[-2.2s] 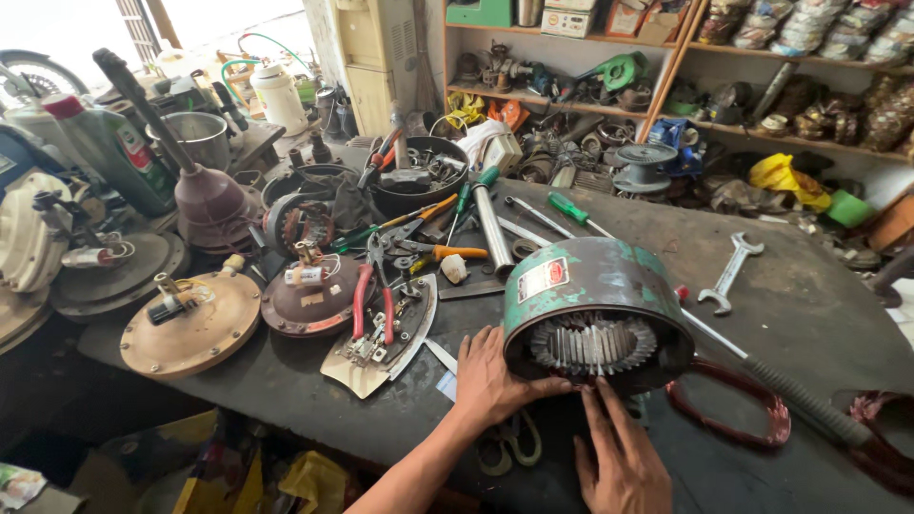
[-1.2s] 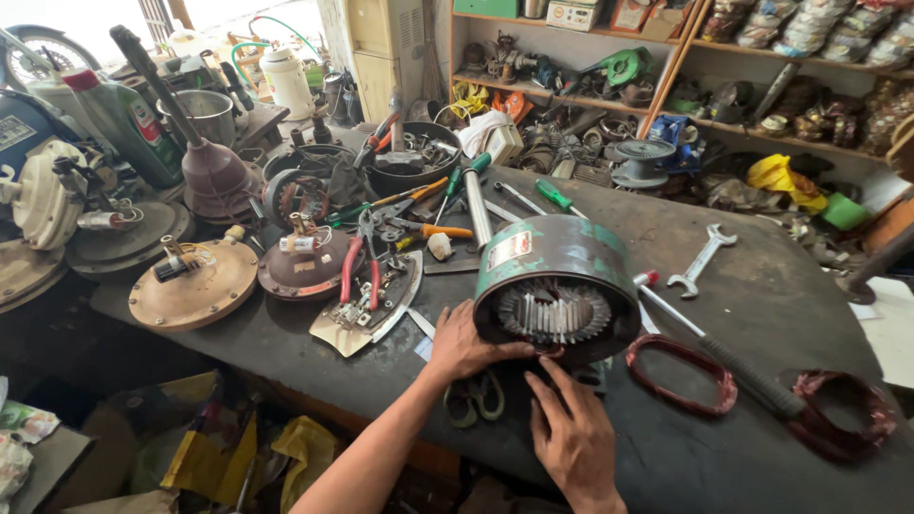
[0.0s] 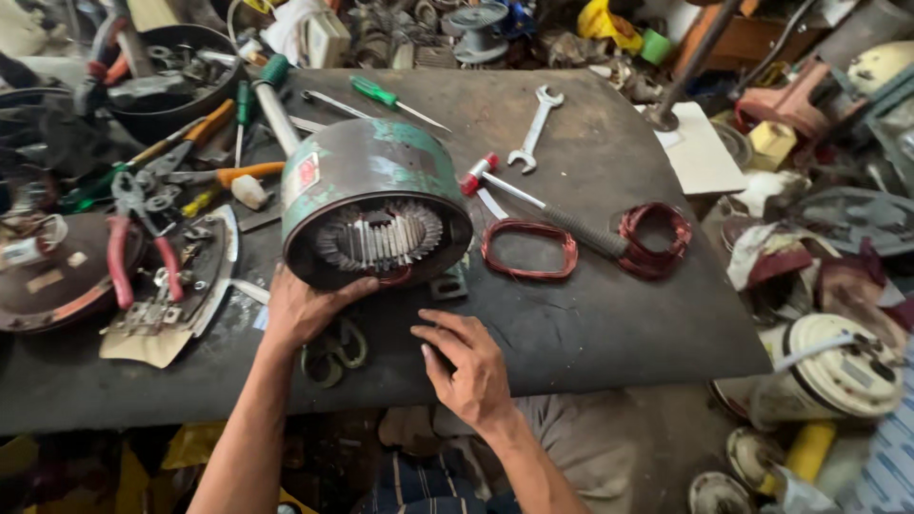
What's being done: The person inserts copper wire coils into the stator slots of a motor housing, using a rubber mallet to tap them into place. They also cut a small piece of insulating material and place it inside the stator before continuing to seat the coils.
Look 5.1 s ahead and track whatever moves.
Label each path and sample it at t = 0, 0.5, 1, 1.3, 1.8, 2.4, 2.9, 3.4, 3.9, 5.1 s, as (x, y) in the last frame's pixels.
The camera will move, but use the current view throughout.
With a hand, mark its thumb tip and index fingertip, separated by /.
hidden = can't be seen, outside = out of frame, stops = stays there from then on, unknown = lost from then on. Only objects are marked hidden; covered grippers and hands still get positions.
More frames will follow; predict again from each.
green motor housing with stator: (376, 203) (382, 202) (386, 199) (389, 199) stops
red-tipped mallet with gray grip: (548, 211) (552, 210) (577, 200) (560, 344) (468, 363) (485, 370) (474, 367) (455, 369) (444, 369) (458, 353)
left hand: (374, 283)/(345, 252) (380, 285)/(336, 236) (378, 284)/(337, 232) (381, 284)/(336, 234) (382, 284)/(338, 230) (384, 282)/(339, 230) (383, 284)/(340, 235) (394, 292)/(324, 226) (395, 294)/(293, 218) (396, 308)/(323, 225)
right hand: (428, 346)/(421, 328) (574, 228)/(565, 195) (586, 230)/(581, 188) (539, 373)/(558, 331) (472, 396)/(471, 354) (480, 393)/(487, 351) (471, 398)/(474, 352) (454, 401)/(459, 355) (444, 397)/(441, 353) (481, 377)/(442, 349)

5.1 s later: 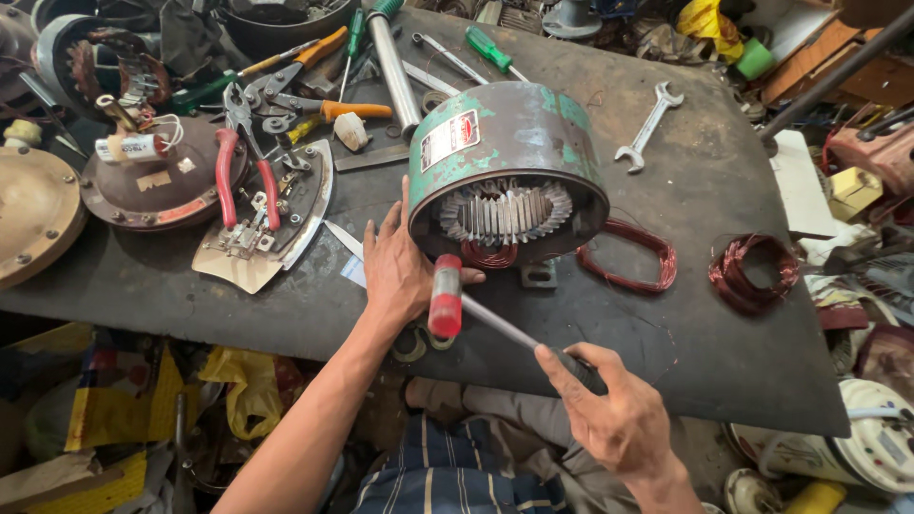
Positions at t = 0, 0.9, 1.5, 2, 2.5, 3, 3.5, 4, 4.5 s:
red-tipped mallet with gray grip: (553, 354) (543, 331) (555, 327) (551, 345) (563, 331) (597, 340) (617, 343) (615, 337) (638, 323)
left hand: (479, 288)/(425, 186) (479, 286)/(425, 195) (473, 277)/(431, 203) (476, 288)/(427, 201) (480, 281)/(427, 196) (481, 277)/(423, 191) (481, 274)/(426, 190) (477, 269)/(416, 183) (481, 265)/(429, 196)
right hand: (566, 381)/(542, 347) (572, 369)/(537, 324) (572, 363)/(550, 319) (566, 366)/(539, 330) (565, 362)/(557, 314) (594, 366)/(590, 317) (611, 357)/(609, 316) (615, 363)/(606, 324) (592, 324)/(598, 287)

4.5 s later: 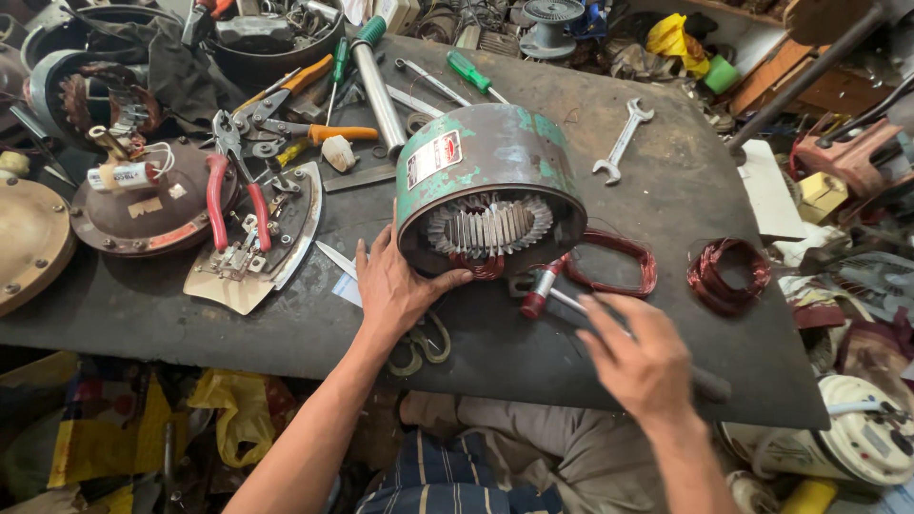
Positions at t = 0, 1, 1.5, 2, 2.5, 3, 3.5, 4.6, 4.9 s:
left hand: (471, 279)/(417, 213) (471, 278)/(410, 201) (471, 277)/(417, 194) (465, 277)/(421, 201) (466, 278)/(421, 199) (464, 278)/(422, 201) (464, 281)/(422, 204) (447, 269)/(423, 219) (442, 266)/(417, 226)
right hand: (581, 332)/(584, 295) (498, 274)/(482, 234) (491, 274)/(482, 221) (488, 275)/(479, 226) (511, 270)/(482, 228) (498, 270)/(483, 227) (497, 273)/(480, 232) (534, 332)/(533, 313) (483, 340)/(474, 324)

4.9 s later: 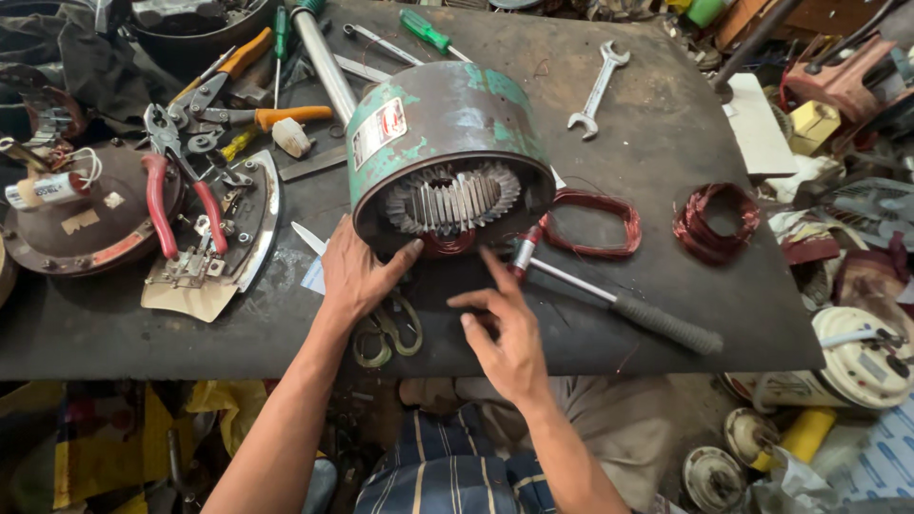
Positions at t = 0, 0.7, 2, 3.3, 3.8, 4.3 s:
left hand: (417, 246)/(386, 206) (414, 243)/(386, 207) (437, 257)/(389, 198) (430, 263)/(387, 202) (422, 259)/(389, 204) (420, 261)/(385, 199)
right hand: (468, 319)/(457, 304) (493, 300)/(493, 266) (508, 295)/(494, 258) (444, 259)/(439, 234) (438, 261)/(444, 237) (435, 262)/(443, 242)

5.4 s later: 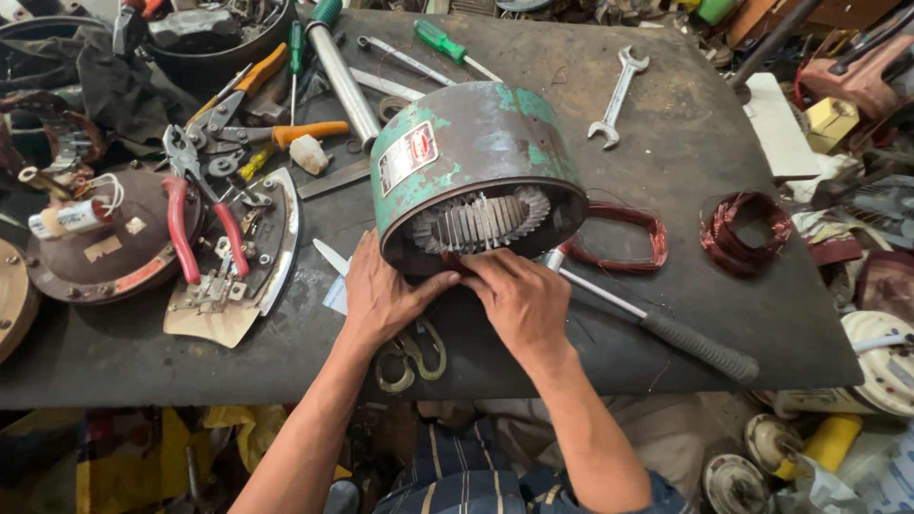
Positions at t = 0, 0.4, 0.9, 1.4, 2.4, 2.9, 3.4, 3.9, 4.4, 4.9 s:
red-tipped mallet with gray grip: (648, 318) (648, 318) (643, 332) (538, 386) (561, 352) (628, 371) (663, 343) (674, 358) stops
left hand: (455, 277)/(416, 221) (457, 274)/(416, 218) (462, 276)/(417, 215) (464, 275)/(417, 211) (466, 281)/(416, 205) (466, 280)/(418, 205) (465, 276)/(416, 210) (460, 277)/(416, 226) (462, 277)/(417, 220) (419, 303)/(402, 241)
right hand: (466, 280)/(468, 259) (477, 282)/(458, 256) (646, 359)/(642, 316) (545, 407)/(544, 355) (566, 383)/(556, 329) (631, 402)/(627, 347) (592, 340)/(595, 312) (505, 276)/(481, 255) (489, 286)/(472, 260) (544, 370)/(531, 349)

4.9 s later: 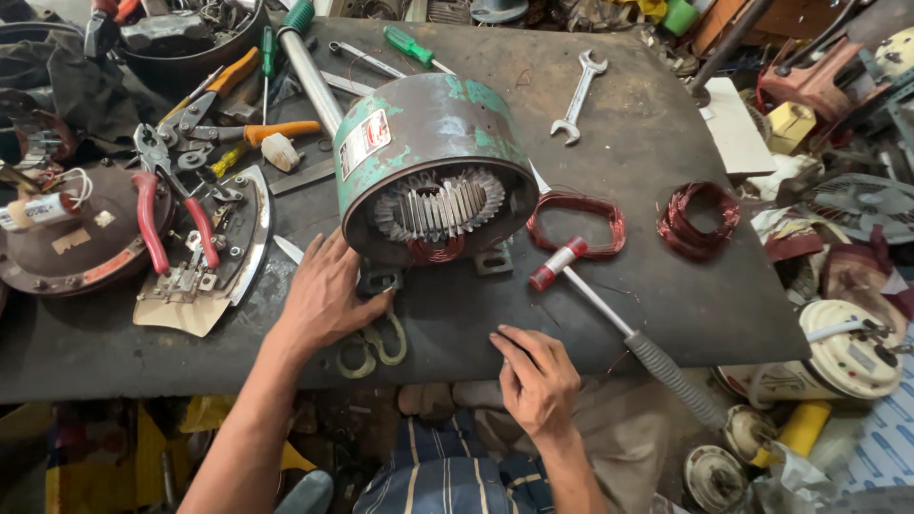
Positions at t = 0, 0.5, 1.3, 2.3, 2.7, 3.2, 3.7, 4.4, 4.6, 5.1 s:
green motor housing with stator: (434, 170) (434, 170) (434, 170) (432, 170) (432, 172) (429, 172) (432, 172) (422, 218) stops
red-tipped mallet with gray grip: (633, 337) (633, 337) (633, 337) (633, 337) (633, 337) (662, 287) (641, 207) (649, 222) stops
olive-handled scissors: (347, 314) (347, 314) (339, 299) (302, 284) stops
left hand: (389, 295)/(371, 234) (323, 272)/(294, 230) (380, 344)/(331, 265) (349, 173)/(343, 99) (375, 248)/(329, 105) (372, 231)/(313, 107) (374, 230)/(321, 108) (389, 301)/(285, 187) (307, 223)/(296, 132) (413, 117)/(491, 97)
right hand: (511, 356)/(498, 335) (509, 356)/(495, 335) (508, 362)/(495, 342) (508, 361)/(497, 342) (555, 331)/(553, 308) (655, 285)/(662, 255) (623, 172)/(628, 147) (573, 236)/(568, 165) (596, 257)/(599, 220) (370, 310)/(404, 244)

